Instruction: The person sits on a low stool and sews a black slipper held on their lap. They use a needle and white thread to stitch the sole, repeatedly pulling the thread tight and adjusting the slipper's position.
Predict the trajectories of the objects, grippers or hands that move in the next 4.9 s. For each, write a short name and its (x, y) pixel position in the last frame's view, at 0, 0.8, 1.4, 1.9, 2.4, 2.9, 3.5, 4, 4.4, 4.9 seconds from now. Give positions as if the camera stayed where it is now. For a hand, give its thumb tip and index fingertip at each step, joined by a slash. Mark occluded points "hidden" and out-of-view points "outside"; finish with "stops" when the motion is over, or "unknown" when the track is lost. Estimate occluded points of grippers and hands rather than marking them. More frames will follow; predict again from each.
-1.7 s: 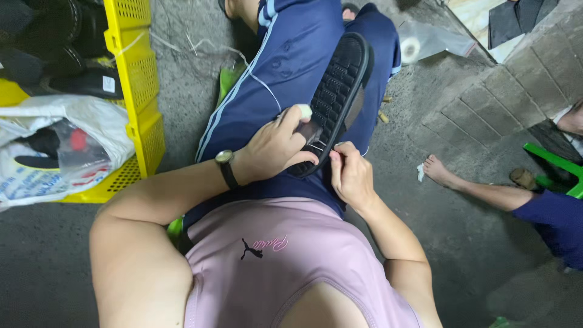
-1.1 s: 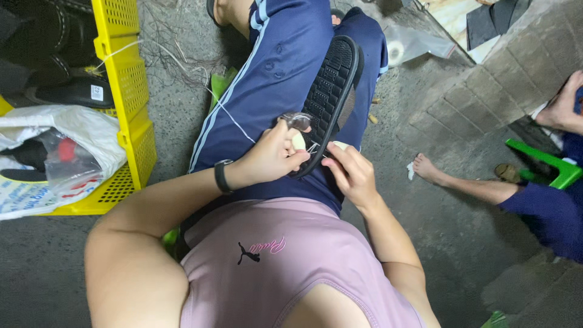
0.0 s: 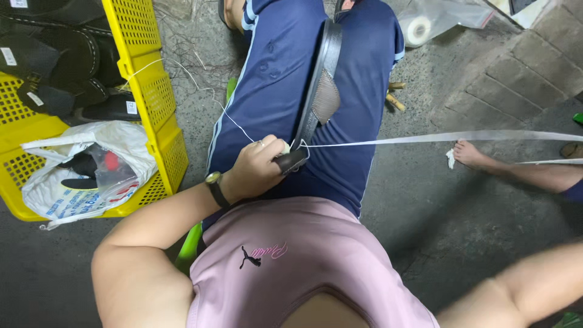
black slipper with brown strap: (321, 89) (326, 89) (325, 96) (331, 86) (320, 94) (327, 89) (329, 97) (387, 93) (542, 179) (539, 169)
white thread: (364, 143) (319, 143) (281, 111) (266, 91) (229, 143) (255, 140) (259, 132) (406, 154) (469, 203) (493, 214)
wooden-handled sewing needle (awl): (329, 155) (322, 150) (327, 145) (322, 138) hidden hidden (340, 150) (411, 187) (470, 217) (458, 207)
left hand: (300, 164)/(281, 165) (331, 77)/(336, 113) (252, 58)/(244, 28) (319, 157)/(302, 128) (300, 149)/(309, 147) (328, 155)/(308, 151) (321, 160)/(315, 169) (345, 159)/(330, 155) (459, 193)/(442, 169) outside/(565, 208)

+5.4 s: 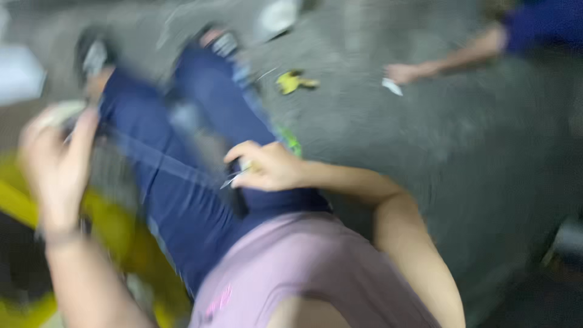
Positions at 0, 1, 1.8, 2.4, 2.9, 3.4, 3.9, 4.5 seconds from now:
black slipper with brown strap: (210, 159) (190, 184) stops
white thread: (169, 164) (203, 194) (201, 196) stops
wooden-handled sewing needle (awl): (244, 168) (203, 139) (187, 146) (184, 146) (184, 145) (182, 144) (185, 146) (186, 147)
left hand: (107, 111)/(108, 109) (142, 116)/(148, 116) (132, 122)/(135, 119) (132, 123)/(135, 121) stops
right hand: (244, 184)/(234, 161) (192, 153)/(183, 135) (191, 161)/(180, 146) (190, 162)/(180, 146) (190, 163)/(181, 147) (190, 163)/(180, 146) (191, 165)/(182, 150) (192, 165)/(183, 151)

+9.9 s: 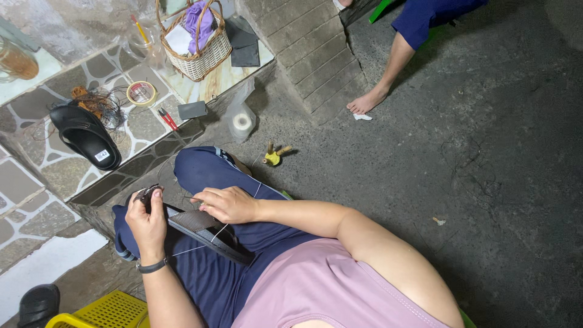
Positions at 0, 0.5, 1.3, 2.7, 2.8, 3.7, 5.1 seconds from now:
black slipper with brown strap: (203, 231) (203, 231) (203, 231) (203, 231) (203, 231) (203, 231) (193, 222)
white thread: (211, 241) (212, 241) (210, 242) (236, 237) (234, 240) (212, 241) (205, 245)
wooden-handled sewing needle (awl): (194, 200) (194, 201) hidden (291, 151) (286, 157) (235, 222) (223, 229)
left hand: (156, 194)/(160, 195) (157, 195)/(161, 195) (157, 194)/(162, 194) (190, 195)/(194, 179) (188, 198)/(192, 182) (211, 238)/(181, 221) (214, 251)/(188, 228)
right hand: (202, 212)/(193, 203) (201, 213)/(193, 204) (230, 236)/(226, 232) (282, 175)/(269, 164) (261, 188)/(246, 177) (246, 228)/(239, 223) (237, 228)/(224, 228)

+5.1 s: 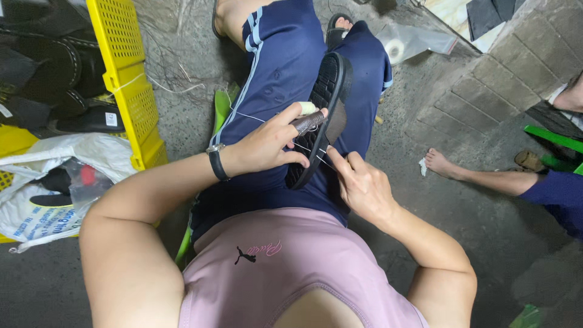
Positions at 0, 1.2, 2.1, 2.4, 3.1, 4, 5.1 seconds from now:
white thread: (306, 149) (307, 149) (233, 157) (342, 160) (357, 153) (316, 106) (243, 131)
wooden-handled sewing needle (awl): (328, 155) (346, 154) (323, 160) (389, 167) hidden (326, 148) (340, 156)
left hand: (315, 172)/(323, 125) (316, 173)/(315, 136) (312, 165)/(300, 142) (331, 163)/(312, 162) (326, 186)/(315, 161) (335, 25)/(344, 52) (323, 171)/(315, 151)
right hand: (340, 172)/(330, 156) (344, 167)/(331, 152) (331, 167)/(329, 152) (373, 177)/(355, 160) (464, 156)/(497, 143) (331, 148)/(328, 139) (336, 163)/(341, 150)

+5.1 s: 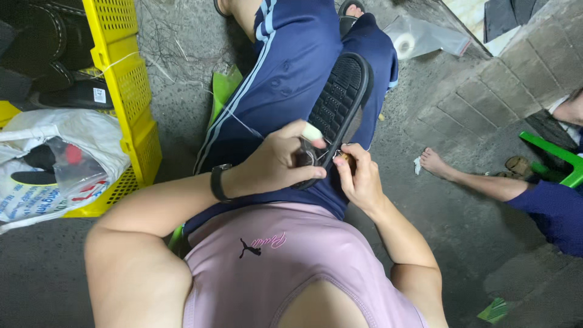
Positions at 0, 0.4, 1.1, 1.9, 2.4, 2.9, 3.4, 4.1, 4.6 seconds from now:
white thread: (246, 126) (246, 127) (264, 133) (340, 156) (320, 99) (328, 136) (263, 102) (264, 126) (267, 128)
wooden-handled sewing needle (awl): (344, 158) (336, 154) (350, 166) (334, 160) (343, 152) (341, 146) (338, 146) (350, 149) (359, 150)
left hand: (328, 177)/(322, 154) (323, 156)/(317, 140) (319, 177)/(310, 178) (346, 121)/(347, 120) (331, 3)/(320, 23) (335, 155)/(338, 117) (333, 153)/(317, 132) (343, 154)/(329, 151) (322, 163)/(309, 165)
right hand: (339, 164)/(347, 152) (346, 166)/(341, 151) (383, 174)/(385, 168) (347, 175)/(339, 146) (334, 159)/(342, 138) (350, 162)/(347, 149) (345, 153)/(351, 147) (370, 173)/(357, 151) (356, 165)/(350, 158)

